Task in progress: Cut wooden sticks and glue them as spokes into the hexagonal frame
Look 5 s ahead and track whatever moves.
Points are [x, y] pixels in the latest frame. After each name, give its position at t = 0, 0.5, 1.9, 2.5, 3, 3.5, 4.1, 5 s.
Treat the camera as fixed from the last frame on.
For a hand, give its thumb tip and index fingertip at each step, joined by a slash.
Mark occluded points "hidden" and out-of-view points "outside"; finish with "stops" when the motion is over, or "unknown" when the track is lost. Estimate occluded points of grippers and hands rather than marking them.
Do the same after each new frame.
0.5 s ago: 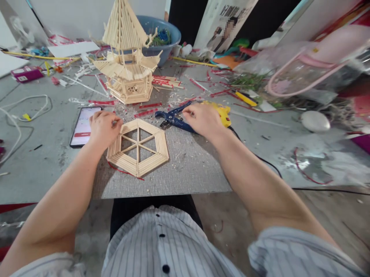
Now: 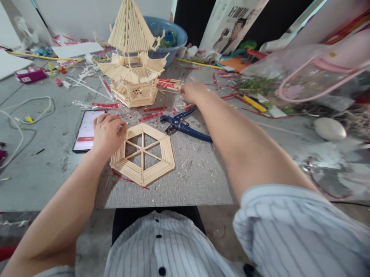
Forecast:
left hand: [125, 126]/[126, 129] [124, 125]/[127, 128] [148, 149]/[150, 150] [136, 159]/[137, 164] [141, 156]/[140, 159] [130, 133]/[130, 130] [112, 131]/[113, 133] [123, 118]/[127, 118]
right hand: [183, 96]/[181, 96] [183, 96]/[190, 95] [154, 146]/[155, 146] [159, 148]/[158, 151] [158, 149]/[156, 152] [157, 148]/[157, 152] [158, 148]/[158, 152] [171, 93]/[176, 96]

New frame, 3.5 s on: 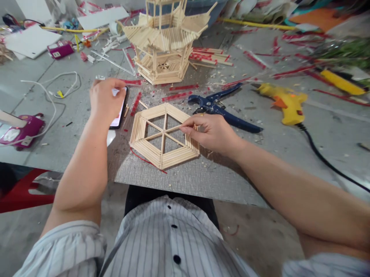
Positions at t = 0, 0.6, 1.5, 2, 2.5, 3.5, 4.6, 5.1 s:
short wooden stick: hidden hidden hidden hidden [211, 70] [188, 131] [185, 143] [188, 143]
left hand: [150, 111]/[151, 108] [131, 109]/[132, 111] [144, 92]/[148, 93] [149, 97]/[152, 99] [152, 98]/[152, 99] unknown
right hand: [180, 130]/[179, 134] [181, 130]/[179, 134] [206, 62]/[213, 67] [199, 71]/[204, 66] [218, 77]/[219, 74] [194, 133]/[185, 132] [190, 142]/[188, 145] [193, 139]/[191, 142]

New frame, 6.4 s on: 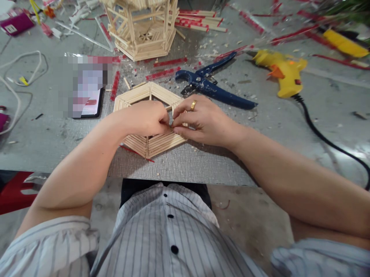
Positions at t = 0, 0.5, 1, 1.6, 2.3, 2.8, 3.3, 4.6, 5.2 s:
blue ratchet cutter: [204, 82] [204, 82] [204, 82] [202, 77] [230, 25] outside outside [186, 82] [185, 83]
short wooden stick: [172, 126] [172, 125] [177, 114] [176, 89] [167, 70] [170, 70] [185, 85] [175, 66] [175, 68]
left hand: [164, 131]/[162, 136] [165, 130]/[164, 135] [170, 115]/[171, 120] [168, 94]/[168, 101] [161, 79]/[161, 84] [165, 80]/[166, 86] [179, 93]/[177, 99] [164, 81]/[165, 87] [163, 82]/[161, 92]
right hand: [174, 127]/[173, 131] [174, 126]/[173, 131] [179, 113]/[175, 117] [203, 87]/[207, 88] [228, 52]/[231, 69] [235, 60]/[241, 80] [236, 63]/[208, 66] [198, 107]/[189, 70] [199, 107]/[189, 77]

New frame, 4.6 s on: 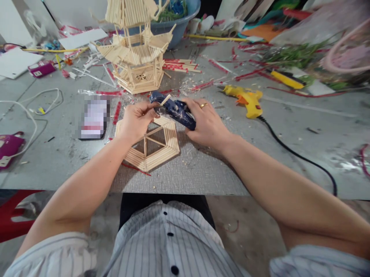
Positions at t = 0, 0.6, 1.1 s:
right hand: [186, 128]/[176, 102] [187, 128]/[177, 106] [188, 130]/[179, 110]

